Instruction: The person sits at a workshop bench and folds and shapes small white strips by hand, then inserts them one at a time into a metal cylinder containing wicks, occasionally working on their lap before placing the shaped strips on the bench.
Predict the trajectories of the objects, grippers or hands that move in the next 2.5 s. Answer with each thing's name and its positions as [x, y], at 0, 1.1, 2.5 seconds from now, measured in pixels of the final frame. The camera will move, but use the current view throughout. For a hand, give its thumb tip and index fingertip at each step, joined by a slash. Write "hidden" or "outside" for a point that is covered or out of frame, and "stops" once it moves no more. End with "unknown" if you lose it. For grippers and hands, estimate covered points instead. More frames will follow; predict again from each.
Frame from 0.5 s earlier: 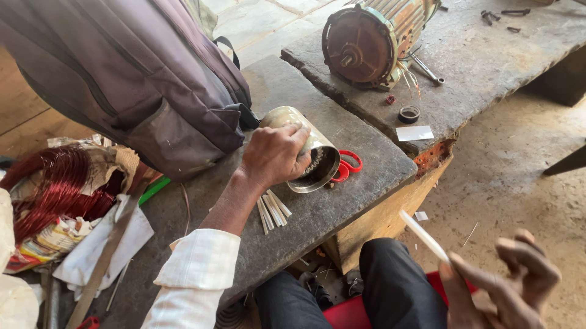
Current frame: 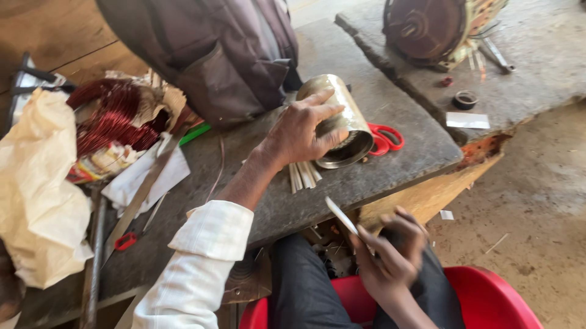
small white folded strip: [342, 217] [271, 187] [332, 273]
left hand: [343, 134]/[340, 108] [286, 236]/[261, 186] [338, 284]/[335, 265]
right hand: [354, 238]/[362, 232] [393, 299]/[405, 278] [341, 269]/[347, 282]

